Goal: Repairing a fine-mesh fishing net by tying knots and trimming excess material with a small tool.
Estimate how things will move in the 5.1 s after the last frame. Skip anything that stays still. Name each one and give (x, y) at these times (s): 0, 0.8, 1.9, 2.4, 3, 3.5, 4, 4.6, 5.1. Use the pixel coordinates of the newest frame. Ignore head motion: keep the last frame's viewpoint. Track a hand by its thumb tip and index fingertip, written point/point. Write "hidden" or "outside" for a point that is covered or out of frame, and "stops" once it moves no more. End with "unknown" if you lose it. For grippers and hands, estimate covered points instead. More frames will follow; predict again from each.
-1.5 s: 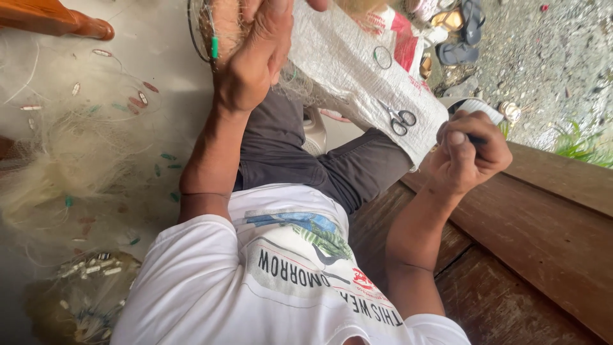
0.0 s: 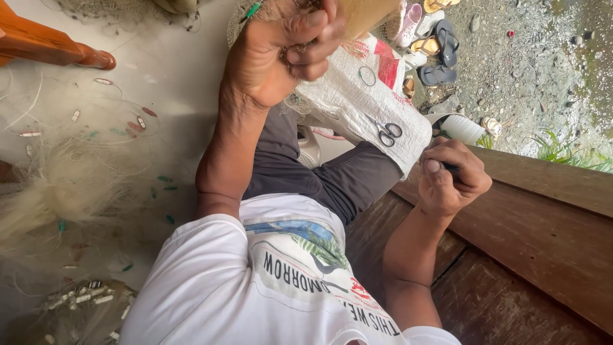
fine-mesh fishing net: (268, 19) (276, 21) (258, 16) (258, 18) (260, 24) (267, 27) (272, 31) stops
black netting needle: (448, 169) (425, 214) (378, 31) (364, 36) (366, 44) (363, 39) (503, 29) (372, 22) (423, 13)
left hand: (318, 25)/(326, 17) (323, 56)/(332, 39) (304, 16)/(314, 36) (317, 26)/(326, 33) (319, 30)/(330, 33) (336, 27)/(343, 30) (341, 19)/(339, 0) stops
right hand: (435, 163)/(432, 154) (407, 205)/(399, 194) (380, 36)/(376, 4) (354, 41)/(349, 20) (348, 52)/(359, 35) (365, 55)/(352, 17) (528, 54)/(534, 29) (375, 30)/(367, 8) (418, 16)/outside

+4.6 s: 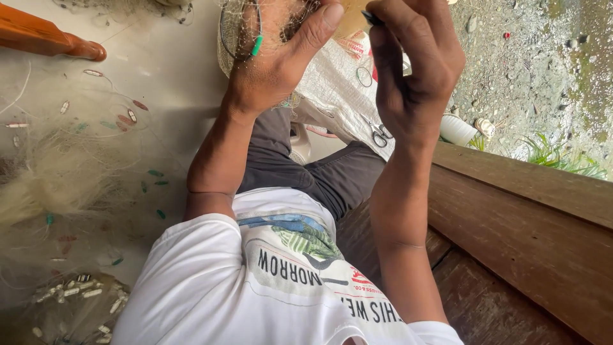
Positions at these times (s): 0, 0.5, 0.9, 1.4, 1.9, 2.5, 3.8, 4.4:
fine-mesh fishing net: (270, 27) (272, 29) (272, 30) (266, 32) (262, 32) (255, 31) (275, 33) (282, 36)
black netting needle: (374, 19) (426, 12) (377, 30) (365, 19) (366, 19) (528, 93) (479, 67) (527, 44)
left hand: (339, 16)/outside (342, 15)/outside (344, 16)/outside (341, 18)/outside (350, 23)/outside (321, 19)/(327, 27) (348, 52)/(319, 32) (346, 61)/(322, 26)
right hand: (376, 28)/(370, 5) (420, 15)/outside (371, 28)/(366, 8) (366, 21)/(360, 4) (357, 25)/outside (511, 89)/(518, 71) (455, 44)/(457, 42) (497, 10)/(504, 8)

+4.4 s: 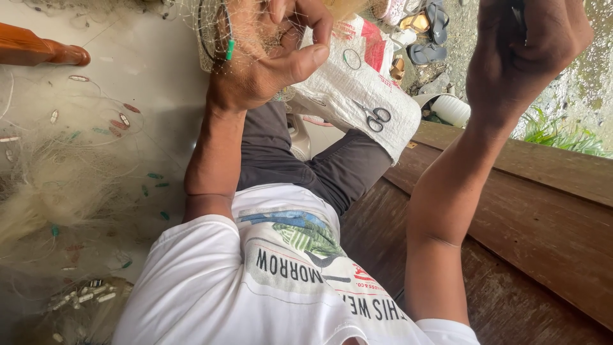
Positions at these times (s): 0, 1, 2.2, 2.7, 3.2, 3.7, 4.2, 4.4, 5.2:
fine-mesh fishing net: (247, 34) (266, 34) outside outside outside outside outside outside (310, 3)
black netting needle: (518, 17) (418, 139) (347, 168) (326, 179) (318, 164) (323, 172) (329, 168) (344, 159) (455, 17)
left hand: (321, 53)/(287, 19) (330, 58)/(296, 25) (323, 13)/(275, 0) outside (345, 3)/outside (303, 6)/outside (346, 15)/outside (361, 13)/(339, 7) (372, 40)/(340, 34)
right hand: outside (404, 132)/(403, 126) (337, 164)/(332, 156) (310, 168)/(308, 160) (308, 163)/(303, 149) (313, 170)/(308, 158) (315, 162)/(312, 153) (328, 155)/(326, 143) (428, 17)/outside

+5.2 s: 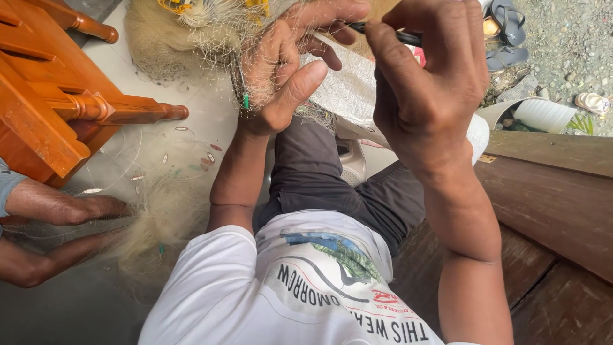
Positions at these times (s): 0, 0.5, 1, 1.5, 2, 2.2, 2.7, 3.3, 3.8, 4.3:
fine-mesh fishing net: (259, 56) (267, 64) (268, 65) (268, 68) (271, 66) (267, 58) (265, 56) (262, 60) stops
black netting needle: (393, 34) (361, 51) (360, 60) (368, 57) (350, 114) (344, 134) (346, 125) (338, 57) (350, 57) (343, 64)
left hand: (324, 71)/(292, 72) (326, 88)/(295, 78) (328, 90)/(301, 82) (313, 89)/(306, 79) (306, 87)/(298, 68) (305, 73)/(294, 54) (292, 75)/(280, 60) (288, 83)/(282, 68) stops
right hand: (372, 40)/(364, 23) (369, 41)/(362, 44) (370, 49)/(365, 40) (325, 72)/(342, 80) (306, 190)/(292, 176) (360, 130)/(346, 110) (358, 118)/(344, 103) (340, 49)/(337, 26) (357, 53)/(357, 32) (346, 56)/(360, 31)

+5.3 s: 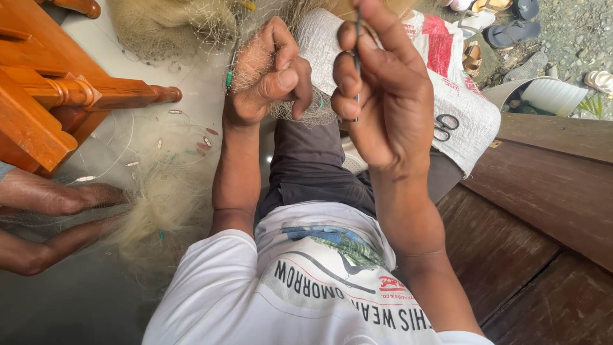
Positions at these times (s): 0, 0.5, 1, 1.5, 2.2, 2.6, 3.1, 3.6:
fine-mesh fishing net: (253, 59) (260, 55) (259, 56) (252, 64) (253, 66) (253, 68) (256, 70) (261, 77)
black netting needle: (357, 59) (413, 94) (386, 124) (369, 143) (335, 152) (329, 155) (325, 157) (327, 161)
left hand: (289, 76)/(281, 63) (295, 71)/(285, 60) (282, 70)/(279, 52) (272, 73)/(283, 82) (272, 72)/(282, 76) (270, 79)/(281, 83) (277, 82)/(289, 88) (284, 87)/(293, 99)
right hand: (371, 45)/(363, 1) (448, 109)/(453, 69) (431, 142)/(435, 126) (345, 135)/(346, 129) (315, 143)/(314, 136) (311, 147)/(309, 141) (309, 151)/(307, 144) (315, 155)/(310, 151)

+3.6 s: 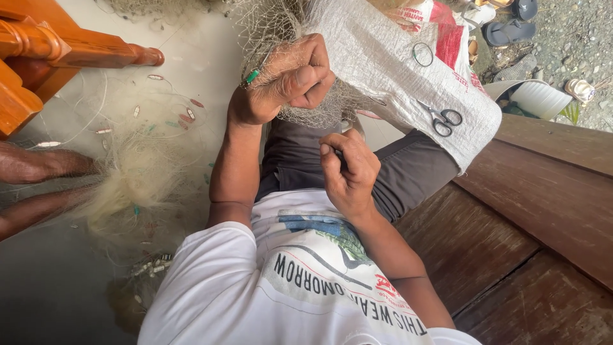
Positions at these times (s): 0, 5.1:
fine-mesh fishing net: (283, 58) (322, 43)
left hand: (312, 74)/(315, 86) (326, 49)/(304, 32)

